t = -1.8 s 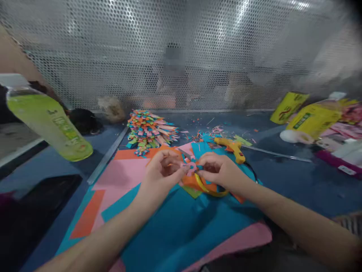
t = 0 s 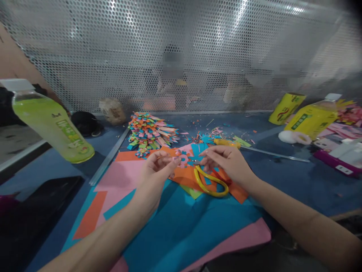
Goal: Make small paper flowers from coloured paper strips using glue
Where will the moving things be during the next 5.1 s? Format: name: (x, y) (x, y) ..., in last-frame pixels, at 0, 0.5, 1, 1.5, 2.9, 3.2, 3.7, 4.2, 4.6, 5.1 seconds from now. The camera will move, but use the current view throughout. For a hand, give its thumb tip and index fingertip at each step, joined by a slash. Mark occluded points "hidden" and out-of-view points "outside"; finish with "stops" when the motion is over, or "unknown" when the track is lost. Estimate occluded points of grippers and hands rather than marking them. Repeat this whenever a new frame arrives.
pink and blue paper flower: (182, 159) (182, 159) (187, 164) (191, 162) (183, 157) (184, 155) (183, 160) (188, 160) (189, 163) (193, 176)
left hand: (181, 159)/(168, 156) (180, 159)/(170, 157) (185, 161)/(177, 160) (191, 166)/(184, 158) (183, 160)/(176, 158) (185, 160)/(176, 158) (185, 162)/(177, 160) (186, 163)/(179, 161) (189, 167)/(181, 163) (192, 178)/(188, 174)
right hand: (205, 152)/(202, 157) (203, 158)/(203, 165) (197, 167)/(197, 164) (197, 168)/(203, 176) (204, 157)/(208, 153) (200, 163)/(203, 156) (208, 168)/(211, 177) (341, 261)/(285, 226) (283, 230)/(265, 213) (242, 203)/(245, 189)

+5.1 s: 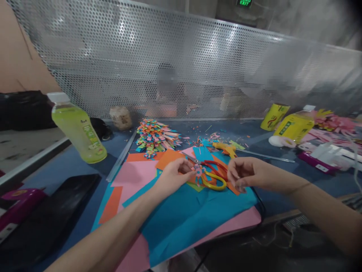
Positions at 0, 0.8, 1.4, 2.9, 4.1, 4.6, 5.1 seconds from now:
left hand: (197, 173)/(193, 170) (192, 168)/(189, 167) stops
right hand: (237, 187)/(239, 178) (213, 155)/(213, 159) (219, 144)/(209, 158) (210, 154)/(208, 152) (209, 156)/(208, 152) (209, 159)/(215, 161) (212, 151)/(219, 162)

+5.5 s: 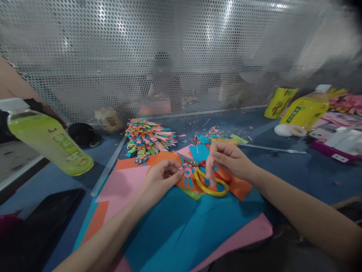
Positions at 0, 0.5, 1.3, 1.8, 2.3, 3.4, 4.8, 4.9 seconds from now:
pink and blue paper flower: (188, 172) (184, 170) (185, 165) (173, 157) (184, 165) (190, 170) (194, 178) (194, 176)
left hand: (187, 173)/(182, 171) (182, 169)/(177, 167) (183, 170)/(178, 165) (169, 161)/(164, 153) (170, 178)/(178, 178) (180, 183)/(187, 183) (189, 192)/(195, 193) (187, 192)/(195, 191)
right hand: (211, 154)/(215, 163) (291, 236)/(324, 246) (237, 192)/(226, 176) (186, 144)/(183, 166) (194, 163)/(191, 176) (192, 168)/(199, 177) (192, 173)/(199, 178) (192, 171)/(197, 177)

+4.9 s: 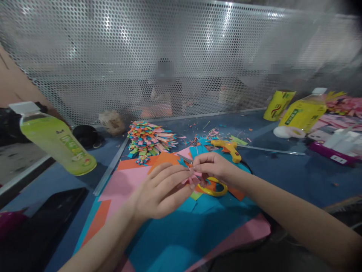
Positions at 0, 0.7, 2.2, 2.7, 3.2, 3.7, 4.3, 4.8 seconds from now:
pink and blue paper flower: (193, 174) (193, 178) (169, 155) (160, 151) (157, 151) (160, 153) stops
scissors with yellow and red handles: (209, 183) (209, 183) (202, 172) (199, 165) (196, 157) stops
left hand: (186, 188)/(194, 188) (179, 187)/(194, 184) (169, 157)/(160, 149) (162, 153)/(155, 151) (158, 153)/(152, 154) (164, 155)/(157, 156) stops
right hand: (191, 170)/(196, 175) (190, 173)/(195, 176) (204, 176)/(210, 169) unknown

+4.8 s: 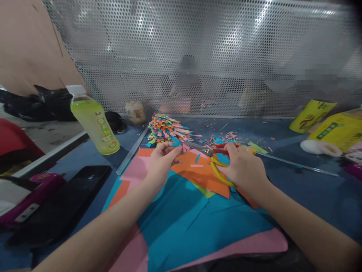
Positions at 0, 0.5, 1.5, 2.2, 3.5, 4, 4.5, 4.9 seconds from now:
pink and blue paper flower: (180, 144) (180, 145) (182, 145) (182, 141) (205, 161) (191, 145) (185, 148) (178, 147)
scissors with yellow and red handles: (214, 154) (213, 155) (213, 156) (215, 158) (233, 161) stops
left hand: (182, 147)/(174, 146) (183, 147)/(175, 146) (187, 148)/(179, 147) (182, 147)/(179, 144) (202, 163)/(199, 158) (188, 148)/(184, 148) (184, 147)/(180, 150) (178, 144)/(174, 147)
right hand: (214, 162)/(225, 151) (213, 162)/(224, 152) (213, 162)/(224, 154) (216, 163)/(224, 157) (210, 159)/(207, 163) (211, 155)/(205, 158) (205, 162)/(196, 150) (199, 167)/(190, 154)

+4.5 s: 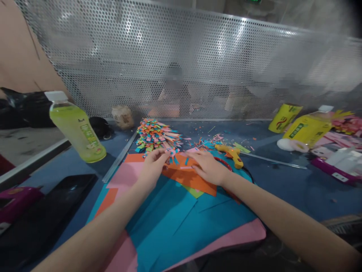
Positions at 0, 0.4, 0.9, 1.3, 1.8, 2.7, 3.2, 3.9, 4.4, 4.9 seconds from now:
pink and blue paper flower: (173, 153) (166, 152) (169, 156) (175, 164) (174, 160) (170, 166) stops
yellow hot glue gun: (231, 153) (231, 153) (231, 153) (231, 153) (231, 153) (231, 153) (227, 150) (218, 132) (203, 143) (201, 144)
small pink paper strip: (186, 168) (186, 168) (186, 168) (186, 168) (186, 168) (194, 179) (184, 165) (168, 152) stops
small blue paper strip: (187, 161) (185, 168) (190, 174) (190, 174) (195, 170) hidden hidden hidden hidden hidden
left hand: (172, 152)/(169, 155) (167, 149)/(163, 153) (173, 152)/(170, 156) (176, 161)/(176, 158) (172, 163)/(172, 156) (188, 176)/(197, 166) (184, 166)/(185, 168) (172, 153)/(173, 154) stops
right hand: (194, 165)/(184, 154) (188, 171)/(179, 158) (192, 171)/(183, 160) (190, 178)/(184, 165) (195, 168)/(188, 158) (212, 150)/(212, 146) (219, 151)/(228, 151) (217, 141)/(225, 138) (207, 153)/(215, 147) (207, 153)/(213, 150)

